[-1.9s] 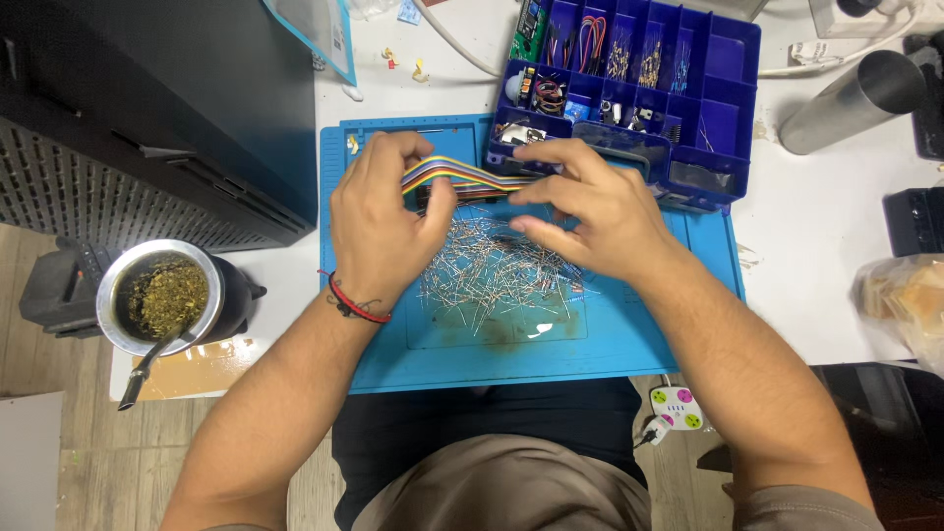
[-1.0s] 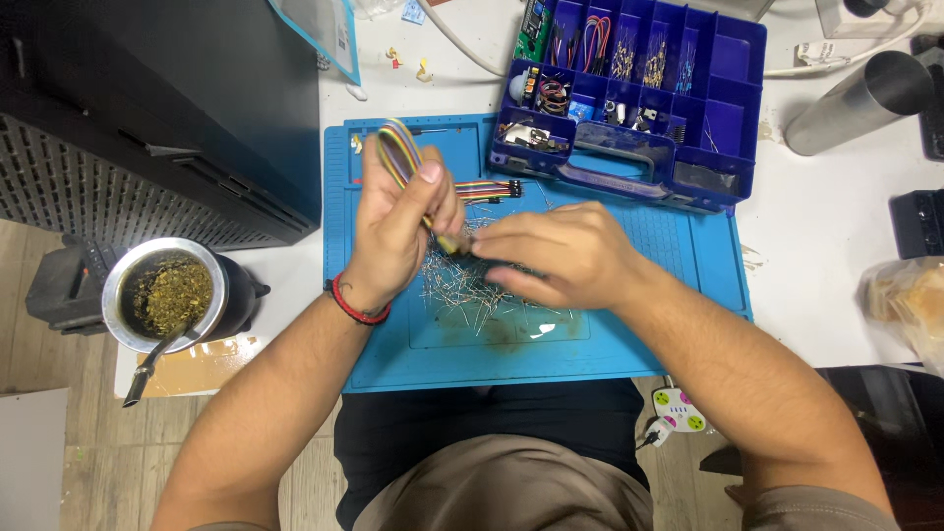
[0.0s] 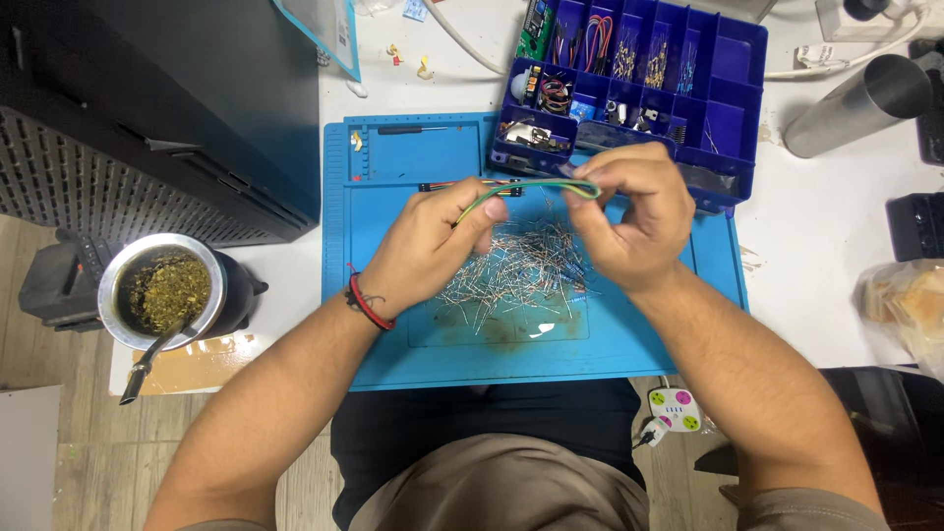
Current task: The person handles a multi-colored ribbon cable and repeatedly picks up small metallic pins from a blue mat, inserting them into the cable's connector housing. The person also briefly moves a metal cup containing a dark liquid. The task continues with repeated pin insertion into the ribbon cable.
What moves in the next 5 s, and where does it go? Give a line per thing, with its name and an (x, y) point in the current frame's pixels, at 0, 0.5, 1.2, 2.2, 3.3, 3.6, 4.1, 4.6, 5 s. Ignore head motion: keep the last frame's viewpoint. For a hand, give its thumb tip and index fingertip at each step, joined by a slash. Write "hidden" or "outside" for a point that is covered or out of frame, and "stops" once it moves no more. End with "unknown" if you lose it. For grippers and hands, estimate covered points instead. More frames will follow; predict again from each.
rainbow ribbon cable: (531, 184) (466, 187) (497, 232) (511, 221) (572, 28) (569, 31) (566, 36) (568, 33) (571, 29)
left hand: (501, 197)/(500, 229) (465, 204)/(473, 192) (509, 245)/(502, 205) (504, 235)/(501, 215) (491, 202)/(486, 167) (491, 202)/(485, 165) (490, 202)/(484, 166) (453, 183)/(467, 156) (448, 189)/(442, 159)
right hand: (566, 183)/(592, 182) (507, 230)/(490, 225) (501, 238)/(494, 203) (508, 232)/(500, 205) (583, 15)/(576, 3) (589, 21)/(569, 12) (570, 30)/(567, 26) (562, 41)/(558, 31) (540, 161)/(541, 158)

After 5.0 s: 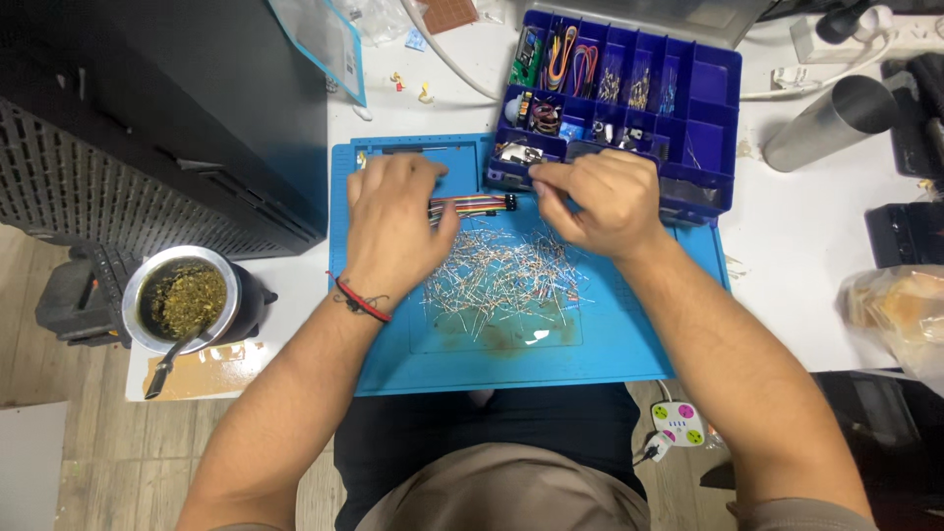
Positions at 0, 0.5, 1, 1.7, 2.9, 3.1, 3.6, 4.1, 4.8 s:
left hand: (447, 203)/(442, 176) (448, 219)/(447, 212) (439, 216)/(446, 228) (430, 213)/(440, 216) (442, 224)/(442, 211) (451, 226)/(450, 211) (458, 227)/(456, 215) (461, 204)/(459, 196) (478, 221)/(484, 212)
right hand: (532, 176)/(534, 174) (509, 203)/(509, 201) (478, 249)/(496, 235) (484, 259)/(495, 238) (472, 260)/(467, 223) (544, 220)/(551, 222) (553, 246)/(546, 243) (490, 308)/(477, 282) (536, 204)/(527, 184)

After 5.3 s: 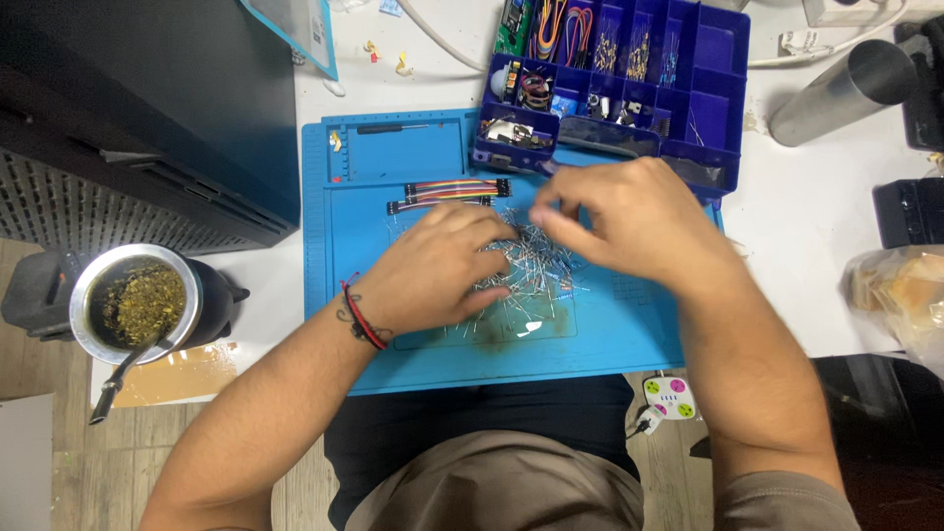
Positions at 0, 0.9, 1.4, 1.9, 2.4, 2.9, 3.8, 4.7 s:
small blue component: hidden hidden (543, 262) (549, 263) hidden hidden hidden (714, 62)
left hand: (507, 294)/(501, 271) (506, 285)/(498, 268) (499, 268)/(494, 255) (498, 266)/(491, 254) (497, 267)/(490, 255) (497, 266)/(492, 253) stops
right hand: (540, 206)/(543, 204) (566, 287)/(567, 262) (559, 242)/(549, 234) (572, 247)/(561, 236) (567, 255)/(573, 249) (553, 227)/(550, 220) (565, 244)/(574, 243) (731, 42)/(727, 33)

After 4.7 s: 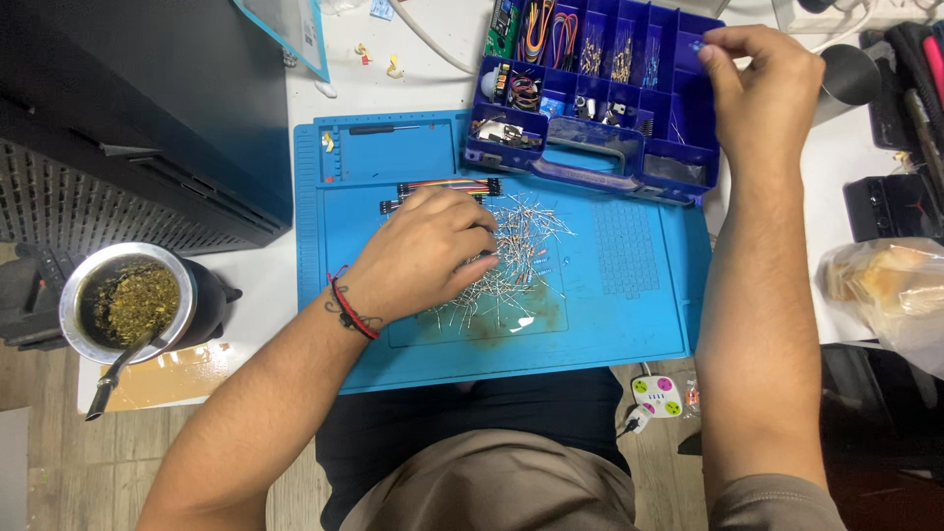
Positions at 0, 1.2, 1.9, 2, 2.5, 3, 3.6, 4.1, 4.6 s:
metal mate cup with straw: (134, 304) (134, 304) (177, 345) (229, 364) (449, 398) (464, 416) (244, 350) (129, 324) (131, 318)
left hand: (496, 264)/(489, 248) (250, 509)/outside (261, 355)/(105, 335) (321, 392)/(148, 352) (496, 459)/(390, 326) (504, 478)/(405, 342) (322, 391)/(170, 306) (191, 353)/(50, 303) (167, 436)/(18, 454)
right hand: (709, 48)/(705, 39) (529, 187)/(532, 197) (533, 182)/(545, 197) (530, 177)/(549, 196) (530, 176)/(538, 191) (530, 175)/(541, 192) (531, 177)/(535, 190) (531, 174)/(542, 191) (527, 182)/(547, 198)

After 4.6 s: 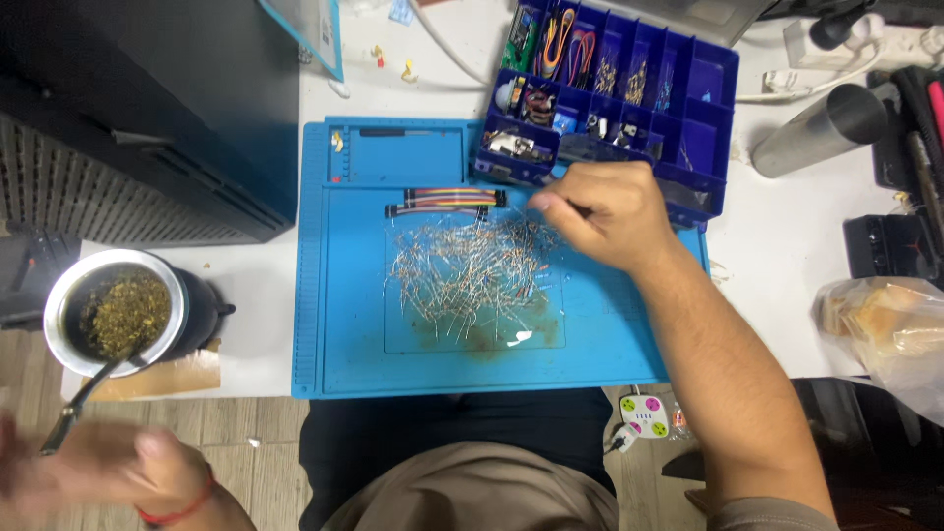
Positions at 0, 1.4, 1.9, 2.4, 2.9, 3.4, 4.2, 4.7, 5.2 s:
small resistor with thin metal leads: hidden hidden hidden hidden hidden hidden (489, 247) (494, 227) (493, 210)
left hand: (151, 431)/outside (467, 163)/(453, 221) (469, 172)/(444, 223) (469, 173)/(453, 222) (468, 171)/(453, 220) (467, 172)/(454, 221) (481, 205)/(469, 227) (489, 236)/(501, 197) (483, 220)/(504, 187)
right hand: (534, 197)/(553, 214) (495, 268)/(495, 241) (497, 263)/(501, 247) (487, 293)/(485, 264) (466, 299)/(475, 268) (468, 297)/(481, 274) (492, 246)/(501, 241) (500, 225)/(502, 224) (504, 216)/(504, 205)

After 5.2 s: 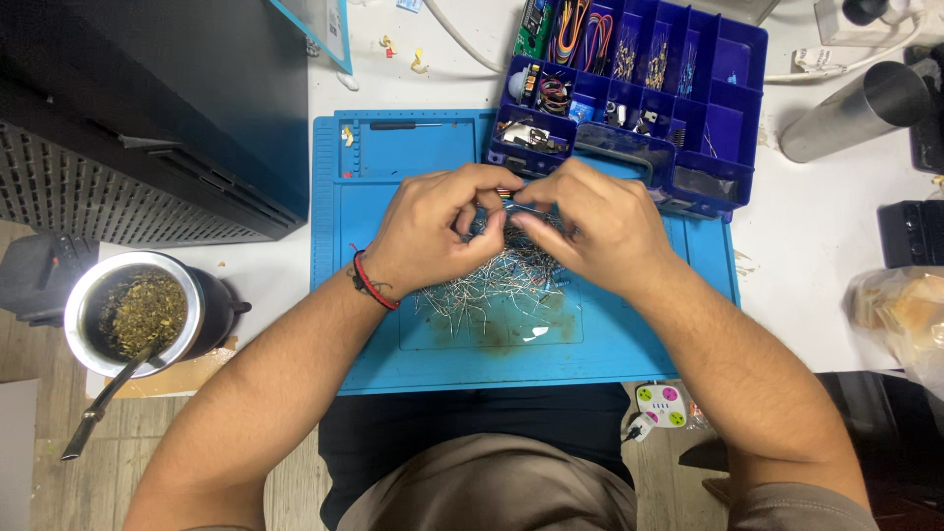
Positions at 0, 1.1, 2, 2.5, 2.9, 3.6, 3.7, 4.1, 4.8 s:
small resistor with thin metal leads: (509, 205) (522, 205) (520, 206) (521, 202) (525, 206) (521, 201) (522, 204) (524, 203) (527, 196)
left hand: (498, 216)/(520, 181) (513, 200)/(525, 194) (509, 200)/(523, 194) (516, 204)/(525, 186) (522, 210)/(526, 198) (507, 203)/(506, 202) (510, 204)/(517, 201) (516, 202)/(524, 196) (516, 198)/(525, 194)
right hand: (520, 211)/(521, 200) (528, 196)/(528, 199) (527, 199)/(529, 202) (531, 198)/(531, 200) (528, 200)/(530, 202) (531, 199)/(529, 192) (529, 203)/(528, 187) (535, 197)/(529, 195) (536, 185)/(531, 192)

